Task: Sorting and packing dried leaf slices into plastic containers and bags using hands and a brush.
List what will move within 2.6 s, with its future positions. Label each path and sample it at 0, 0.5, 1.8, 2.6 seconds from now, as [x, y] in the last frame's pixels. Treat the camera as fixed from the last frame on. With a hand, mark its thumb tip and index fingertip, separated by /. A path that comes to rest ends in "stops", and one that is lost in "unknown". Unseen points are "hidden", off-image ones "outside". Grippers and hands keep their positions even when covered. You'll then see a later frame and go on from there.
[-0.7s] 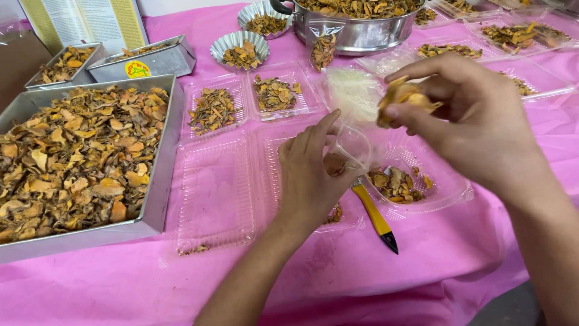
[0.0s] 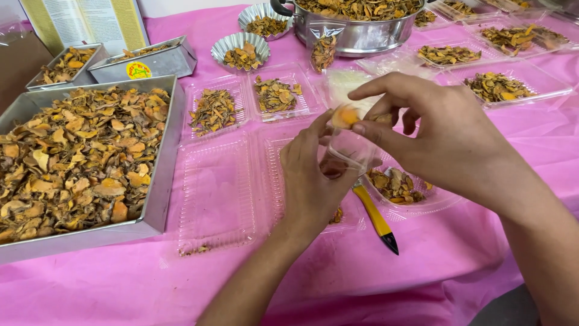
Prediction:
small clear plastic bag: [346, 154] [347, 157] [329, 144] [333, 147]
left hand: [371, 163]/[329, 114] [369, 164]/[337, 115] [363, 156]/[320, 104] [365, 162]/[321, 106]
right hand: [362, 130]/[351, 105] [363, 119]/[360, 114] [388, 193]/[370, 178] [395, 163]/[385, 154]

